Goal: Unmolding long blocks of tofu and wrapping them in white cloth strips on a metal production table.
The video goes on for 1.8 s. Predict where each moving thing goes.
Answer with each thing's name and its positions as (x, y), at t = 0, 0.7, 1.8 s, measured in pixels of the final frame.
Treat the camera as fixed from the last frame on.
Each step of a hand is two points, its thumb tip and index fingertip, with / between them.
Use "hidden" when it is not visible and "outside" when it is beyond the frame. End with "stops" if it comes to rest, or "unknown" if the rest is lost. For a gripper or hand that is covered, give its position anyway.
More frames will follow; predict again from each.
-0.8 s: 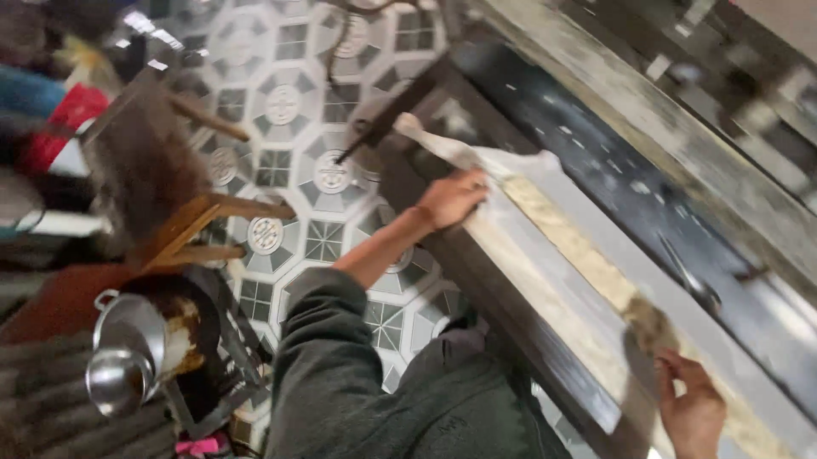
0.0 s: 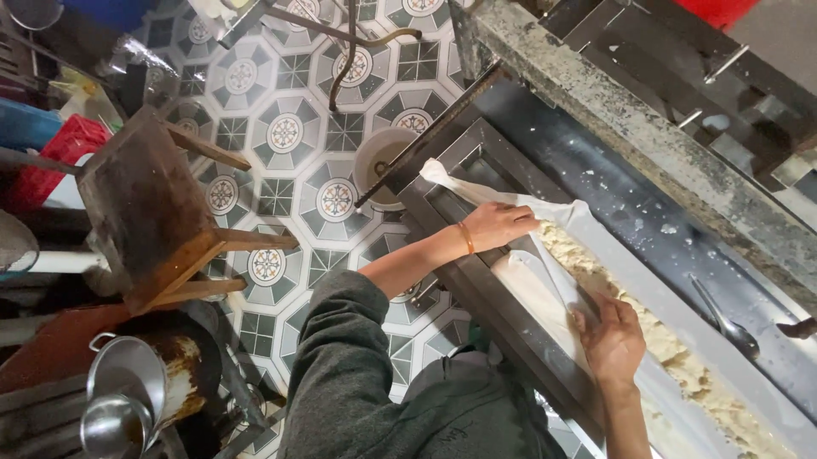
long white cloth strip: (638, 296) (641, 300) (655, 356)
left hand: (525, 221)/(534, 225) (515, 221)/(520, 219) (496, 252)/(510, 235)
right hand: (579, 309)/(596, 294) (787, 453)/(796, 455) outside

